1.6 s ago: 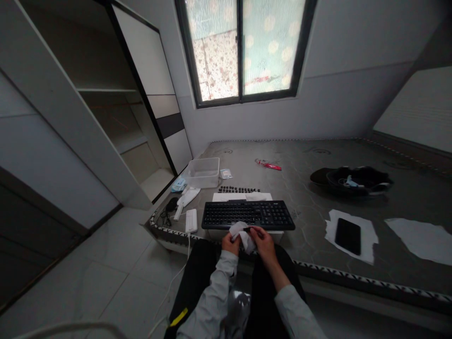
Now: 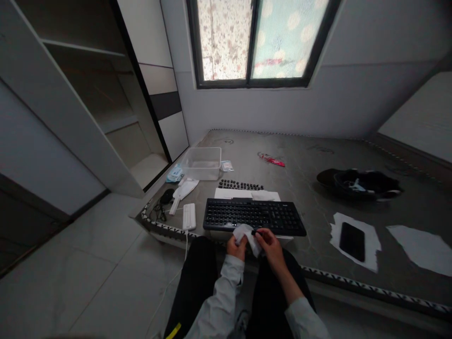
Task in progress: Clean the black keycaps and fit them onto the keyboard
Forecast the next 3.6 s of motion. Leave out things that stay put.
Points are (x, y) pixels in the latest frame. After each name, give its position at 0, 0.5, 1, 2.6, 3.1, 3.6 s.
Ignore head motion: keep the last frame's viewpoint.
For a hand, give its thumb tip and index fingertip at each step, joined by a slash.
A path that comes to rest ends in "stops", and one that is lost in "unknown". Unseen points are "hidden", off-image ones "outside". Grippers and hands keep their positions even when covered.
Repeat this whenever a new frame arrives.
black keycap: (254, 233) (249, 232) (246, 232) (263, 214) stops
right hand: (256, 235)/(257, 233) (249, 234)/(250, 232) (247, 237)/(246, 232) (264, 217)/(261, 215) stops

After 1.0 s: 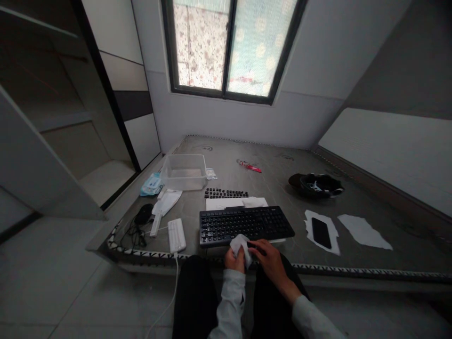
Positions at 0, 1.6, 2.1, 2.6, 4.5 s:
black keycap: (249, 244) (259, 221) (259, 221) (259, 221) hidden
right hand: (251, 249)/(248, 244) (261, 225)/(257, 223) (261, 224)/(257, 222) (261, 225)/(256, 225) (289, 216)/(287, 214)

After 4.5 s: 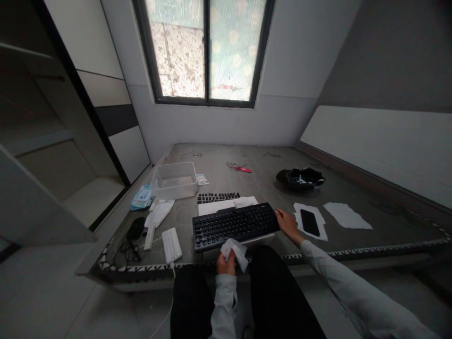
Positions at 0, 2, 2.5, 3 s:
black keycap: hidden (244, 199) (244, 185) (246, 233)
right hand: (277, 211)/(275, 209) (247, 201)/(246, 199) (245, 188)/(245, 191) (247, 236)/(246, 232)

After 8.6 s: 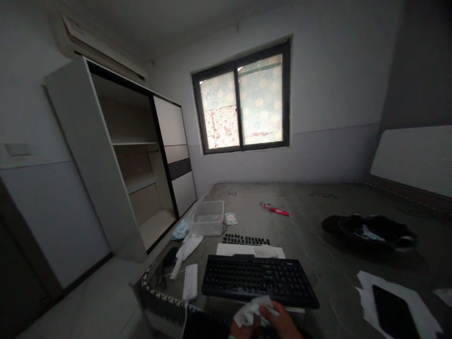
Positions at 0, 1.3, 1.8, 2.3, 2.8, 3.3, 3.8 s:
white cleaning wipe: (253, 310) (254, 306) (254, 302) (250, 301) (256, 300) stops
left hand: (259, 314)/(255, 315) (251, 307)/(250, 306) stops

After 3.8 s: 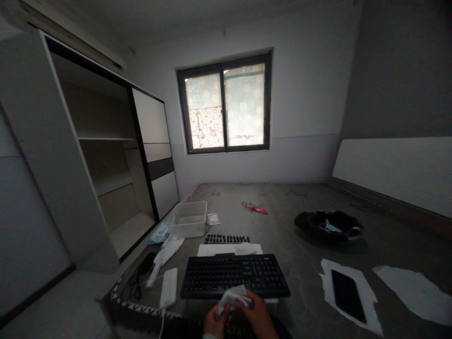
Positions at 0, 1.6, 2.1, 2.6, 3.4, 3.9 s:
white cleaning wipe: (234, 297) (233, 305) (234, 302) (232, 297) (233, 300) (233, 306)
black keycap: hidden hidden hidden (246, 282) (238, 298) (238, 298)
left hand: (227, 304)/(229, 306) (228, 307)/(232, 316) (232, 308)/(237, 311) (233, 306)/(230, 299) (233, 315)/(232, 299) (235, 312)/(233, 300)
right hand: (236, 301)/(237, 294) (236, 308)/(234, 305) (241, 297)/(239, 300) (249, 295)/(247, 280) (238, 303)/(237, 297) (241, 300)/(238, 295)

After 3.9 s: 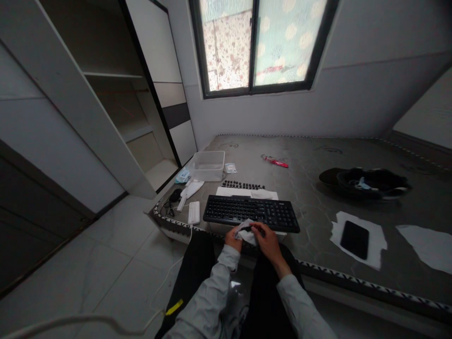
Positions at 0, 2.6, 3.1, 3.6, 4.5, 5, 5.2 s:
black keycap: (250, 227) (259, 216) (259, 215) (259, 216) (259, 216) hidden hidden
left hand: (246, 234)/(245, 227) (239, 228)/(239, 227) stops
right hand: (253, 228)/(250, 225) (262, 218)/(259, 215) (262, 217)/(259, 220) (265, 224)/(258, 216) (265, 216)/(261, 215) (264, 221)/(259, 218) (264, 222)/(258, 218)

